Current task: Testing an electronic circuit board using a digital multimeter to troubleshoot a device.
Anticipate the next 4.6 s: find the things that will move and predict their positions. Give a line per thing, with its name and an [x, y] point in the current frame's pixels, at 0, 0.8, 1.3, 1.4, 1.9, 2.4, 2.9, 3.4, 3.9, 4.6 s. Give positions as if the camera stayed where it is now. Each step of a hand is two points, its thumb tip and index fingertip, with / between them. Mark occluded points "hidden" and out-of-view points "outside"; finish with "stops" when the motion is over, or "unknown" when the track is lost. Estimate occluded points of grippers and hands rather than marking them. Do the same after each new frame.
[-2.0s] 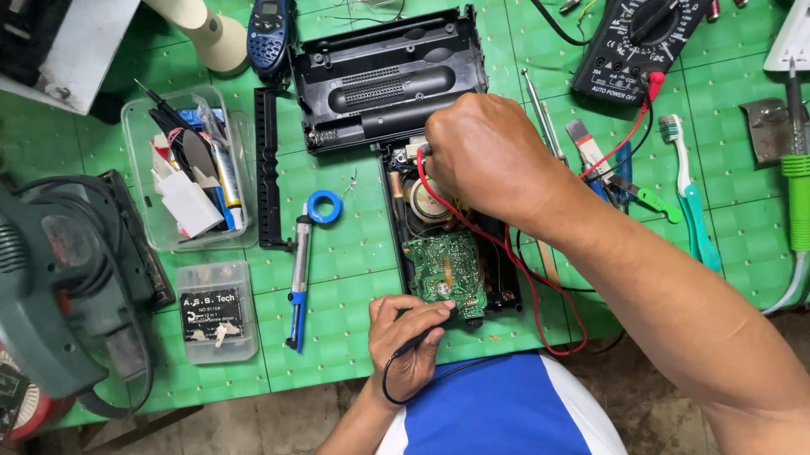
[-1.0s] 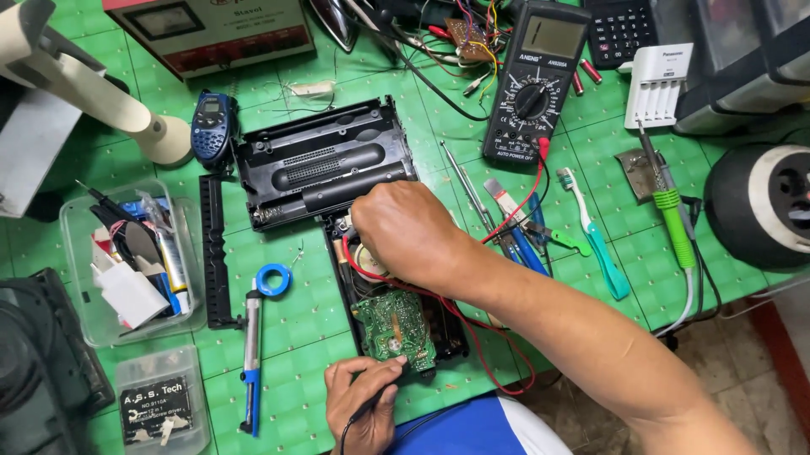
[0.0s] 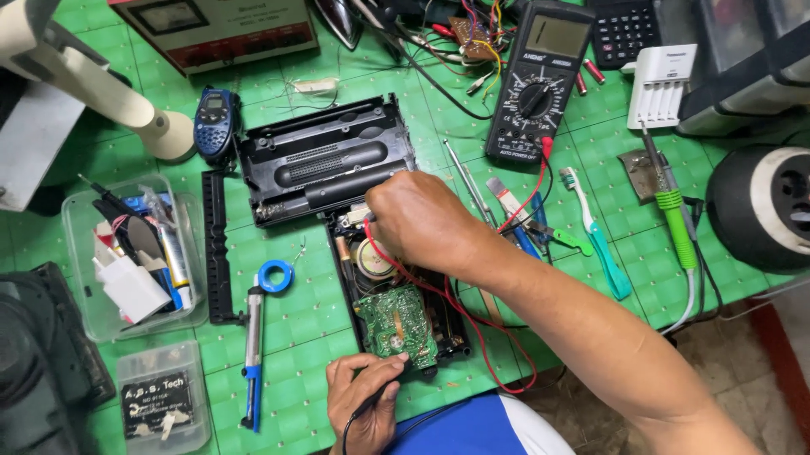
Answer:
grey multimeter probe with red tip and lead: [371, 217] [464, 202] [437, 225] [437, 224] [442, 224] [438, 218] [427, 217] [420, 214] [422, 209] [424, 203]
right hand: [392, 223]/[405, 221] [427, 206]/[427, 208] [409, 225]/[409, 222] [409, 224]/[410, 221] [413, 222]/[412, 216] [408, 221]/[408, 215] [399, 220]/[399, 220] [396, 218]/[394, 220] [394, 212]/[396, 214] [391, 208]/[398, 214]

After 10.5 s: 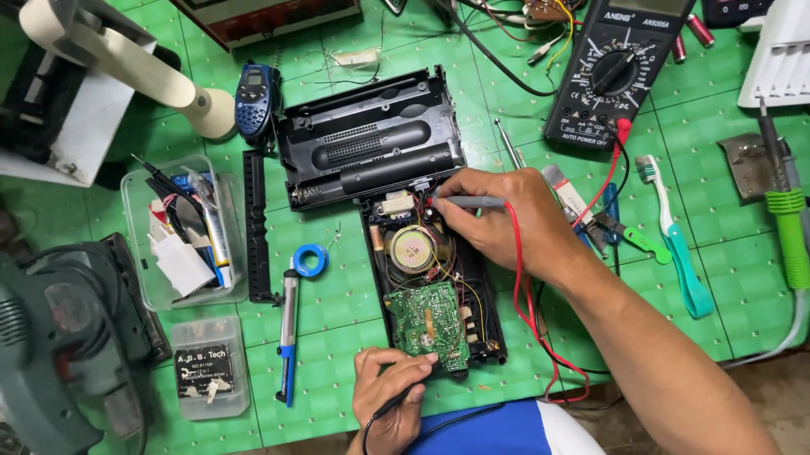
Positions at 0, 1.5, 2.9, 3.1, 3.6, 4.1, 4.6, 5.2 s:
grey multimeter probe with red tip and lead: [470, 201] [465, 201] [445, 202] [460, 195] [477, 198] [510, 214] [524, 222] [522, 224]
black multimeter probe with lead: [394, 402] [393, 403] [391, 402] [389, 403] [385, 406] [391, 407] [409, 397] [413, 394]
left hand: [420, 383]/[428, 369] [420, 387]/[428, 370] [414, 388]/[426, 373] [412, 389]/[425, 374] [412, 388]/[423, 372] [417, 391]/[424, 374] [434, 378]/[442, 360] [440, 373]/[445, 355]
right hand: [440, 205]/[442, 206] [436, 207]/[436, 206] [424, 208]/[427, 204] [426, 206]/[431, 208] [443, 202]/[445, 202] [466, 213]/[467, 211] [479, 215]/[480, 213] [477, 218]/[477, 213]

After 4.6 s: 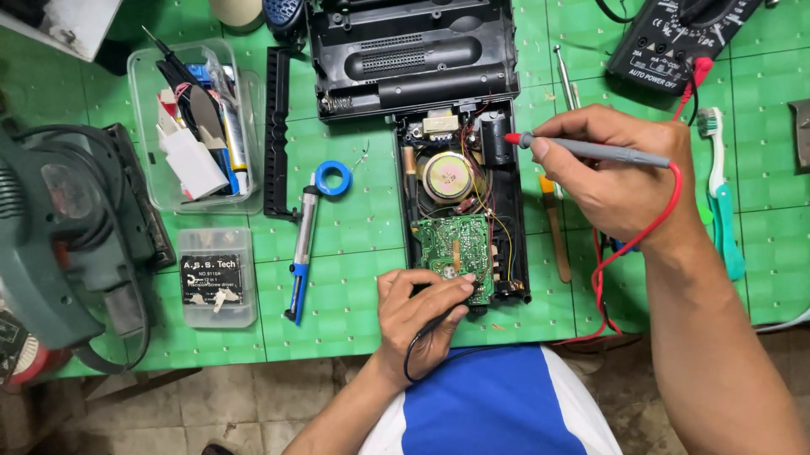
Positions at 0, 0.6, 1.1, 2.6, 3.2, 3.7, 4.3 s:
grey multimeter probe with red tip and lead: [590, 149] [586, 152] [580, 150] [529, 138] [526, 141] [533, 133] [534, 134]
right hand: [540, 138]/[539, 137] [535, 142]/[535, 138] [531, 141]/[533, 135] [492, 133]/[489, 136] [492, 134]/[490, 137] [502, 127]/[499, 123] [504, 131]/[504, 128]

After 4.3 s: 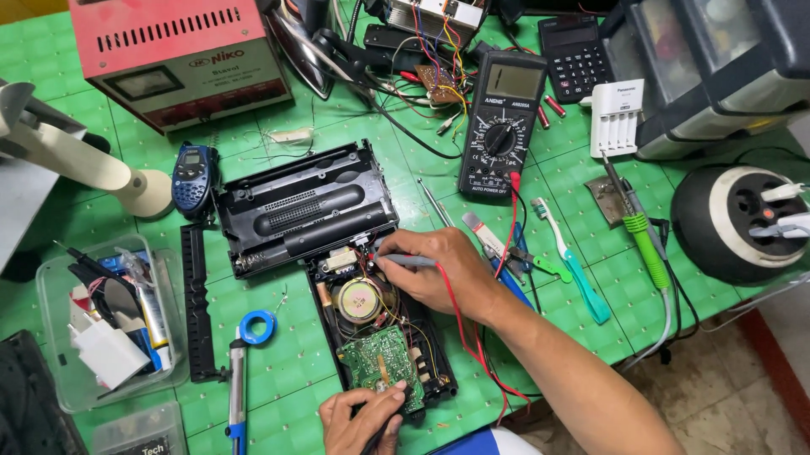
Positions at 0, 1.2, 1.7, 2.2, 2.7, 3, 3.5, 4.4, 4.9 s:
grey multimeter probe with red tip and lead: [405, 259] [404, 258] [402, 258] [403, 257] [402, 259] [409, 265] [446, 277] [465, 315] [478, 325]
black multimeter probe with lead: [378, 434] [377, 435] [375, 435] [376, 433] [376, 435] [371, 450] [367, 452] [308, 444] [303, 435]
left hand: [398, 412]/[400, 388] [399, 412]/[401, 390] [397, 413]/[399, 391] [395, 409]/[396, 383] [397, 412]/[400, 390] [396, 416]/[402, 401] [391, 425]/[394, 406] [317, 436]/[325, 416] [309, 431]/[319, 409]
right hand: [381, 262]/[382, 259] [380, 262]/[379, 259] [379, 261]/[378, 260] [382, 260]/[378, 259] [380, 262]/[377, 260] [381, 269]/[376, 266] [411, 272]/[411, 261] [433, 309]/[437, 288] [444, 320]/[449, 302]

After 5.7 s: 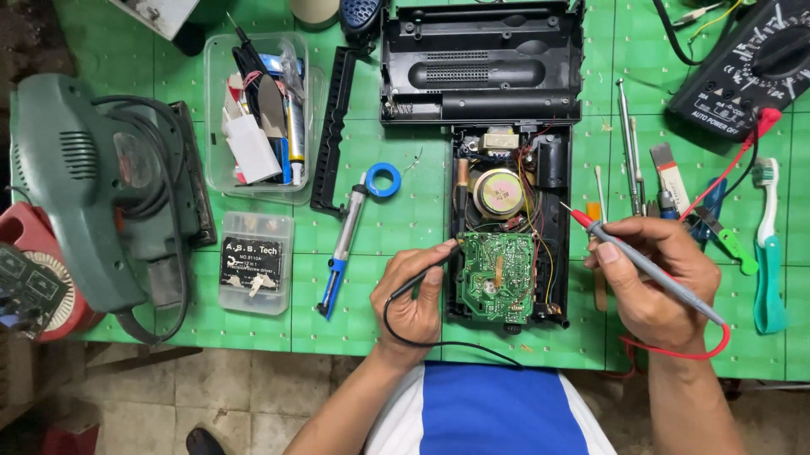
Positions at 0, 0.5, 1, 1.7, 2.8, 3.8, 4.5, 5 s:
grey multimeter probe with red tip and lead: [645, 264] [627, 257] [620, 254] [585, 264] [581, 264] [610, 262] [605, 259] [602, 259]
black multimeter probe with lead: [423, 274] [421, 250] [417, 249] [419, 255] stops
left hand: [437, 269]/[449, 252] [432, 247]/[445, 234] [427, 246]/[439, 236] [431, 245]/[445, 241] stops
right hand: [603, 247]/[612, 228] [588, 245]/[598, 225] [576, 244]/[585, 230] [535, 250]/[536, 242] [537, 249]/[539, 242] [558, 242]/[562, 240] [553, 244]/[554, 240] [551, 244]/[553, 239]

